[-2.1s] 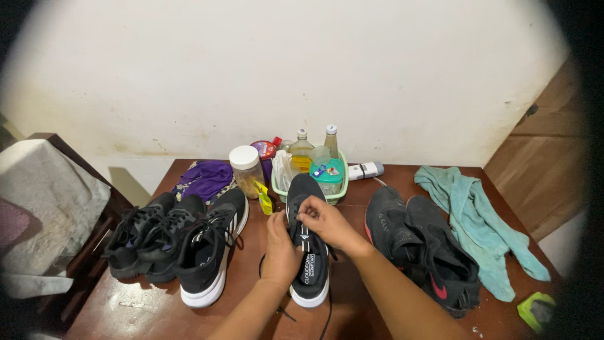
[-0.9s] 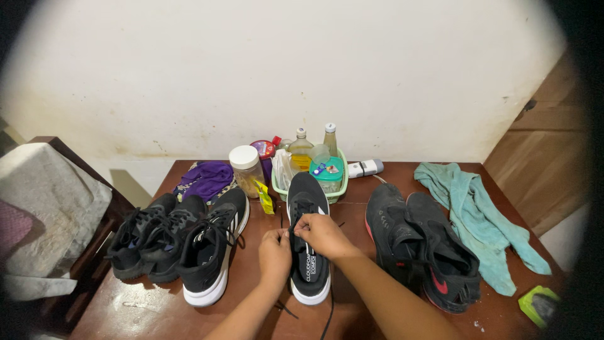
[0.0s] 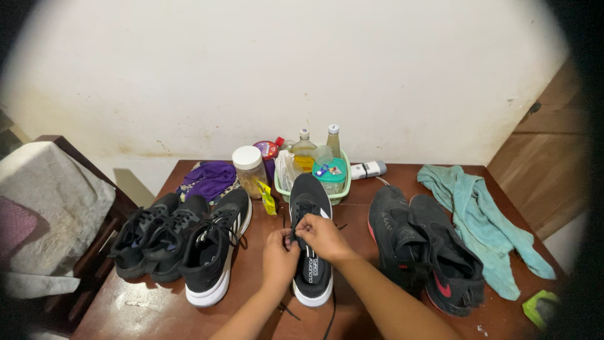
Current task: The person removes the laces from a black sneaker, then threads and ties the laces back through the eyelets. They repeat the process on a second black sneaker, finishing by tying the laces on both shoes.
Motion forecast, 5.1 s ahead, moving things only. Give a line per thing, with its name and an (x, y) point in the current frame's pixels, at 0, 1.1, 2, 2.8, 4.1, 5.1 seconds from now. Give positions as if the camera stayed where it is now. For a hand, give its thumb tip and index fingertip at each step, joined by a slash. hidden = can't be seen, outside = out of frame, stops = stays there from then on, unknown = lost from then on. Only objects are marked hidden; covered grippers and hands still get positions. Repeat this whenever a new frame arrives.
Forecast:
black shoelace: (293, 232) (294, 233) (293, 230) (292, 230) (292, 234) (282, 243)
left hand: (294, 242)/(290, 231) (295, 242)/(291, 234) (289, 233)/(289, 231) (289, 232)/(290, 234) (292, 231)/(292, 235) (268, 230)/(269, 234)
right hand: (297, 233)/(299, 231) (298, 235)/(303, 228) (299, 233)/(302, 224) (303, 236)/(304, 225) (315, 259)/(317, 209) (319, 247)/(322, 210)

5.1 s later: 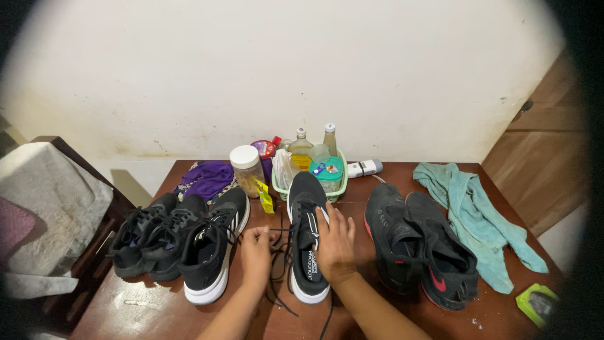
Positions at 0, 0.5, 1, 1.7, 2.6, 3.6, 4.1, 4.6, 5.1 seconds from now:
black shoelace: (279, 241) (291, 233) (280, 243) (290, 236) (290, 236) (288, 237) stops
left hand: (266, 229)/(266, 233) (292, 237)/(290, 228) (270, 238)/(262, 233) (288, 235)/(285, 227) (289, 237)/(287, 230) (284, 235)/(279, 230) (287, 241)/(286, 228) (279, 237)/(274, 230) (281, 236)/(274, 229)
right hand: (317, 244)/(319, 208) (316, 244)/(319, 207) (318, 242)/(322, 205) (320, 242)/(321, 205) (316, 242)/(325, 203) (315, 245)/(332, 203) (315, 244)/(333, 204) (314, 245)/(331, 201) (323, 232)/(323, 212)

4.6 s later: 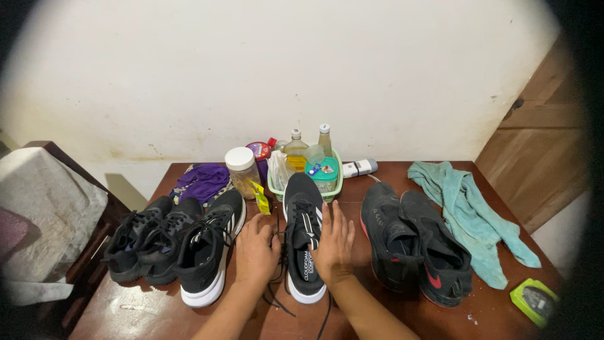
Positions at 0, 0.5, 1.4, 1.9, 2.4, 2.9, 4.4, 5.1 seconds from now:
left hand: (276, 238)/(270, 231) (278, 236)/(270, 230) (278, 236)/(271, 229) (281, 238)/(275, 232) (288, 238)/(283, 229) (289, 236)/(283, 228) (285, 241)/(280, 239) (286, 233)/(284, 237)
right hand: (310, 245)/(326, 201) (319, 232)/(319, 212) (314, 223)/(318, 218) (313, 255)/(321, 207) (312, 243)/(317, 228) (324, 240)/(328, 204) (313, 243)/(330, 202) (309, 247)/(325, 204)

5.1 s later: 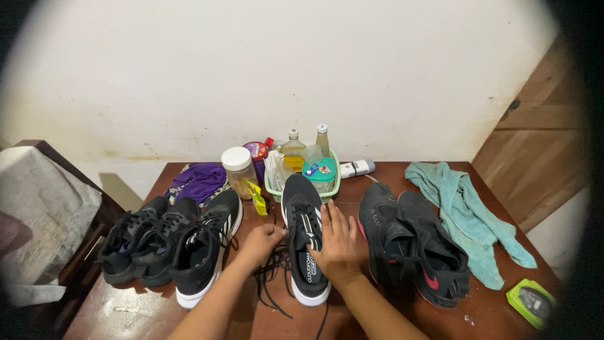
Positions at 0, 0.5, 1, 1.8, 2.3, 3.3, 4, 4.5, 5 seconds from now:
black shoelace: (278, 251) (276, 246) (277, 244) (286, 237) (287, 232) (278, 232) (281, 223) (281, 233) (285, 235)
left hand: (284, 233)/(282, 238) (281, 213)/(283, 231) (283, 223)/(283, 231) (292, 226)/(289, 223) (287, 208)/(292, 209) (263, 153)/(267, 162) (281, 200)/(281, 198) (274, 210)/(272, 202) (298, 208)/(297, 211)
right hand: (307, 248)/(324, 205) (308, 250)/(314, 211) (307, 224)/(307, 205) (292, 214)/(293, 217) (293, 216)/(292, 221) (296, 206)/(293, 206) (312, 188)/(308, 187) (318, 198)/(312, 193) (312, 204)/(307, 199)

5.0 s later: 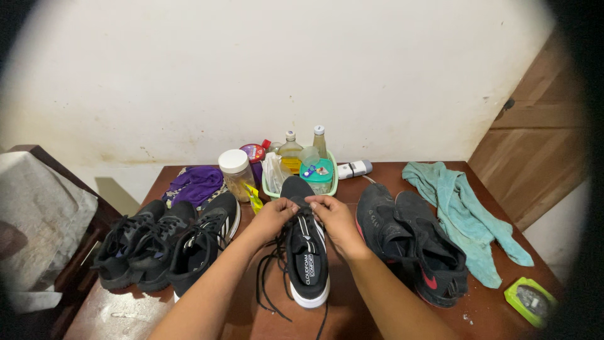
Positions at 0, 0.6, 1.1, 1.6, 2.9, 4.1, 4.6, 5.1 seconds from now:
left hand: (297, 209)/(296, 212) (300, 215)/(300, 219) (294, 224)/(288, 223) (293, 224)/(286, 225) (299, 227)/(295, 227) (301, 229)/(301, 229) stops
right hand: (311, 205)/(305, 199) (307, 212)/(308, 204) (315, 244)/(313, 225) (312, 246)/(314, 215) (312, 245)/(315, 207) (320, 249)/(315, 227) (317, 238)/(317, 228) (315, 235)/(317, 229)

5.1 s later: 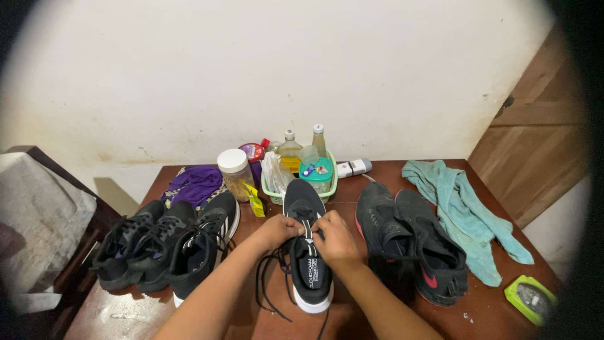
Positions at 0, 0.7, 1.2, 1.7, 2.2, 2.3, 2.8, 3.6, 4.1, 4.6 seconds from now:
black shoelace: (287, 247) (311, 225) (316, 223) (312, 226) (315, 229) (318, 229) (311, 228) (302, 229) stops
left hand: (303, 231)/(302, 234) (307, 254)/(285, 211) (306, 253)/(275, 215) (306, 253)/(274, 215) (306, 252)/(271, 215) (307, 251)/(271, 215) (306, 252)/(271, 215) (291, 229)/(293, 229) (285, 232)/(292, 228) (287, 233)/(285, 230)
right hand: (314, 237)/(316, 231) (322, 226)/(325, 225) (339, 208)/(340, 209) (319, 233)/(324, 225) (327, 230)/(334, 230) (335, 230)/(344, 228) (316, 231)/(323, 231) (321, 234)/(328, 233) (325, 234)/(331, 234) (332, 237)/(337, 236)

